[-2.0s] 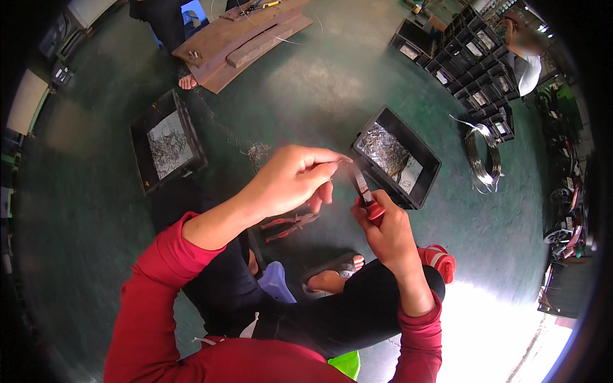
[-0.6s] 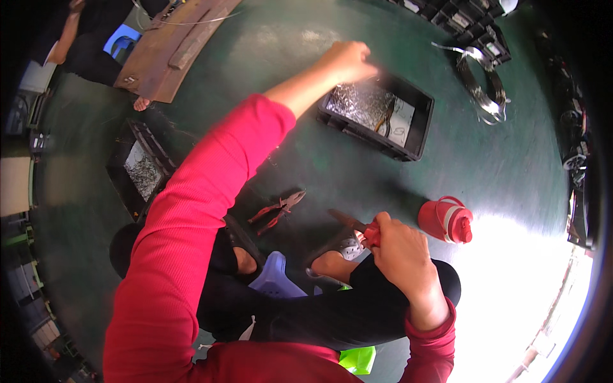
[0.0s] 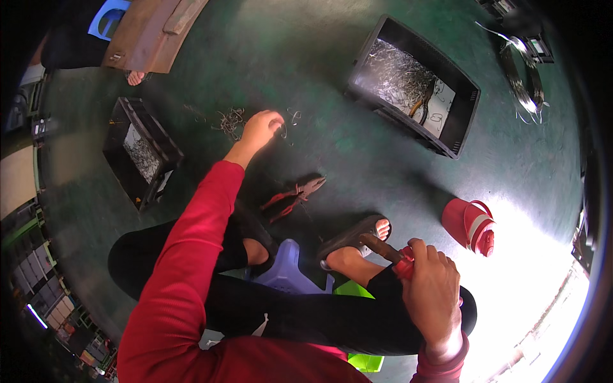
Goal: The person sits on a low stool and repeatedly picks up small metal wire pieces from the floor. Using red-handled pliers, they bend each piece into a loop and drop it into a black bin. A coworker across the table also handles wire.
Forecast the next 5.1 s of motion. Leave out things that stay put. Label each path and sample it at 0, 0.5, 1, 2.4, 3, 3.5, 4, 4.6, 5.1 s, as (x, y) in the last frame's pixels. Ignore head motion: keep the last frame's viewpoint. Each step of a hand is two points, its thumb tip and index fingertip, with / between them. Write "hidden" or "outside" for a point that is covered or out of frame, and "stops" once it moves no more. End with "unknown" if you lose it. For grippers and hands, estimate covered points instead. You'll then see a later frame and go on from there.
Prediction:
red-handled cutting pliers: (400, 259) (400, 262) (402, 251) (357, 268) (350, 264) (351, 271) (359, 255) (358, 245) (356, 234)
small metal wire piece: hidden (288, 141) (287, 85) (286, 228) (282, 222) (287, 232) (295, 219) (293, 216) (291, 201)
left hand: (280, 124)/(281, 122) (286, 143)/(285, 139) (280, 88)/(285, 85) (242, 260)/(273, 223) (249, 259)/(291, 239) (251, 264)/(294, 254) (260, 258)/(293, 240) (259, 260)/(264, 265) (256, 242)/(281, 229)
right hand: (403, 267)/(413, 257) (402, 269)/(412, 255) (390, 269)/(408, 248) (331, 291)/(347, 267) (327, 280)/(337, 262) (324, 292)/(333, 267) (338, 268)/(352, 256) (339, 244)/(356, 231) (337, 246)/(349, 227)

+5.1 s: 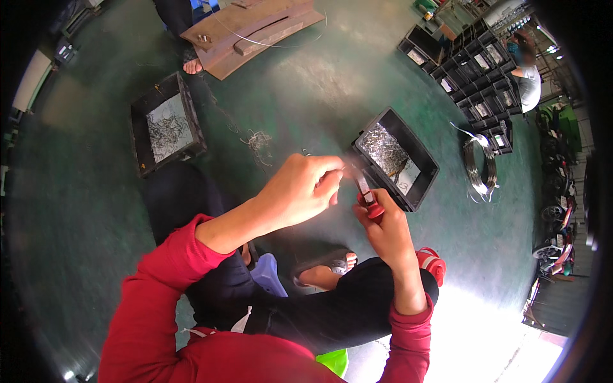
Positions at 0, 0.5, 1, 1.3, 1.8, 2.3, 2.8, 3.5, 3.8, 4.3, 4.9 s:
red-handled cutting pliers: (370, 202) (355, 218) (358, 216) (367, 210) (372, 206) (372, 205) (368, 209) (446, 230) (447, 237) (432, 220) (425, 226)
small metal wire piece: (348, 167) (347, 139) (352, 151) (347, 162) (352, 168) (352, 169) (354, 164) hidden hidden hidden hidden
left hand: (333, 175)/(343, 176) (343, 146)/(354, 145) (346, 151)/(363, 145) (340, 151)/(349, 157) (343, 178)/(354, 176) (346, 178)/(355, 180) (347, 168)/(353, 174) (412, 140)/(399, 126) (319, 132)/(317, 129) (290, 163)/(286, 159) (282, 170)/(277, 166)
right hand: (357, 209)/(365, 199) (351, 225)/(328, 230) (354, 220)/(331, 231) (353, 218)/(359, 215) (358, 210)/(368, 204) (360, 204)/(373, 197) (360, 217)/(366, 200) (450, 229)/(430, 211) (452, 234)/(431, 227) (429, 218)/(414, 217) (416, 222)/(402, 220)

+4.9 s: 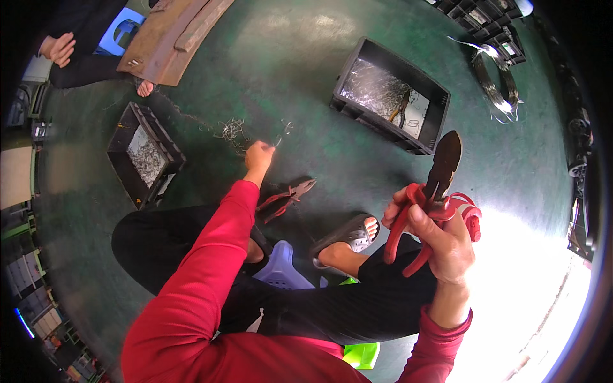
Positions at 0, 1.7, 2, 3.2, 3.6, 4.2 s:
red-handled cutting pliers: (431, 204) (395, 179) (352, 150) (338, 154) (338, 157) (345, 152)
small metal wire piece: (278, 143) (357, 164) (250, 88) (273, 95) (277, 99) (289, 110)
left hand: (272, 147)/(266, 145) (343, 183)/(360, 170) (237, 90)/(246, 88) (251, 102)/(283, 94) (255, 108)/(287, 100) (267, 122)/(298, 115)
right hand: (413, 205)/(398, 196) (353, 202)/(352, 165) (328, 163)/(323, 153) (316, 178)/(318, 159) (318, 182)/(321, 164) (321, 168)/(338, 162)

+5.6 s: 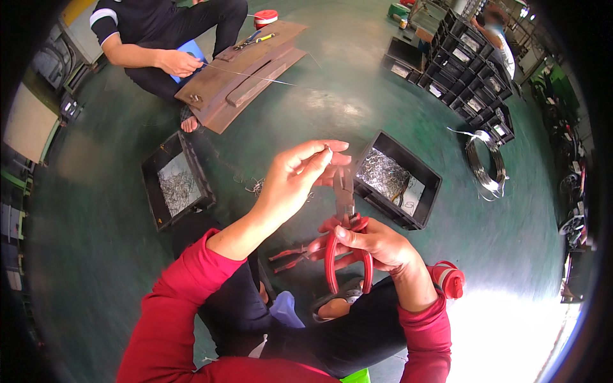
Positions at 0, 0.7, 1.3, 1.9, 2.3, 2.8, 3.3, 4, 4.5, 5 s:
red-handled cutting pliers: (347, 221) (364, 210) (370, 208) (376, 206) (370, 221) (388, 257) (393, 239) (388, 235) (385, 230) (379, 224)
small metal wire piece: (328, 147) (334, 167) (342, 176) (338, 179) (336, 176) (350, 176) (375, 200) (373, 203) (368, 194) (364, 189)
left hand: (326, 151)/(342, 146) (318, 151)/(335, 152) (330, 180)/(346, 178) (330, 178)/(349, 178) (330, 180)/(339, 182) (344, 178)/(348, 180) (374, 202)/(382, 203) (369, 206)/(380, 208) (362, 200)/(374, 200) (356, 194)/(371, 192)
right hand: (340, 225)/(321, 231) (347, 220)/(356, 216) (362, 210)/(378, 202) (381, 208)/(385, 191) (358, 233)/(365, 222) (388, 265)/(398, 256) (384, 247)/(389, 240) (376, 244)/(387, 240) (370, 230)/(382, 230) (364, 222)/(378, 221)

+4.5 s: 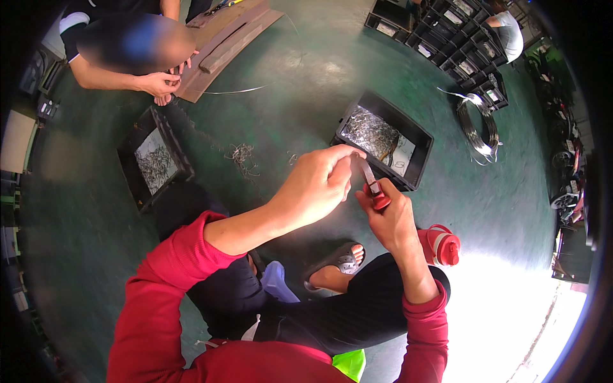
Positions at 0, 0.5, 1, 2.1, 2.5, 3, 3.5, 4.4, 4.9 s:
red-handled cutting pliers: (376, 193) (369, 187) (366, 188) (380, 259) (377, 254) (365, 208) (350, 213) (364, 201) (361, 203)
small metal wire piece: (355, 154) (351, 148) (352, 142) hidden hidden hidden hidden hidden hidden
small metal wire piece: (292, 159) (292, 159) (292, 159) (292, 159) (293, 156) (345, 142) (333, 172) (323, 167) (331, 165)
left hand: (348, 161)/(362, 160) (341, 154)/(359, 152) (344, 151)/(355, 144) (283, 157)/(282, 156) (291, 161)/(287, 159) (334, 141)/(337, 137) (317, 158)/(320, 149) (304, 151)/(318, 148) (311, 166)/(331, 152)
right hand: (359, 195)/(373, 194) (352, 186)/(367, 183) (347, 190)/(358, 185) (385, 264)/(390, 253) (382, 258)/(387, 246) (352, 219)/(356, 214) (329, 224)/(326, 220) (348, 210)/(361, 208) (344, 218)/(356, 215)

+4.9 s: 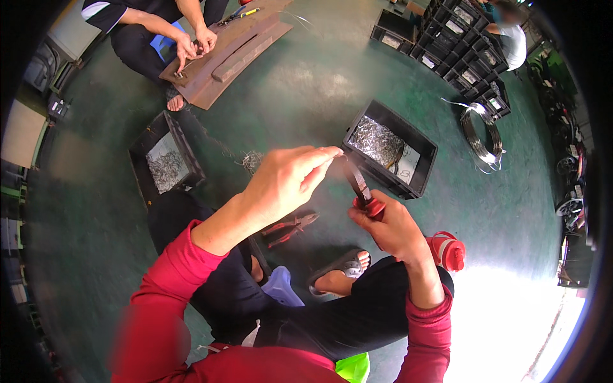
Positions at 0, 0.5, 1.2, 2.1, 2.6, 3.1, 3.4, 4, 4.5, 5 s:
red-handled cutting pliers: (367, 201) (365, 205) (374, 192) (370, 207) (372, 204) (368, 197) (357, 206) (348, 215) (367, 201) (367, 202)
small metal wire piece: (338, 155) (336, 159) (329, 167) (334, 169) (334, 169) (333, 161) (312, 131) (332, 146) (337, 158) (335, 156)
left hand: (320, 163)/(338, 149) (322, 171)/(339, 157) (324, 170)/(338, 171) (330, 175)/(349, 175) (329, 178)/(342, 179) (331, 173)/(341, 174) (319, 138)/(335, 135) (328, 148)/(351, 142) (330, 159)/(338, 167) (328, 162)/(338, 160)
right hand: (351, 214)/(362, 213) (351, 217)/(360, 213) (382, 202)/(384, 188) (351, 216)/(360, 213) (353, 206)/(366, 204) (351, 198)/(364, 191) (341, 214)/(336, 211) (342, 218)/(317, 229) (350, 211)/(361, 206) (351, 213)/(361, 206)

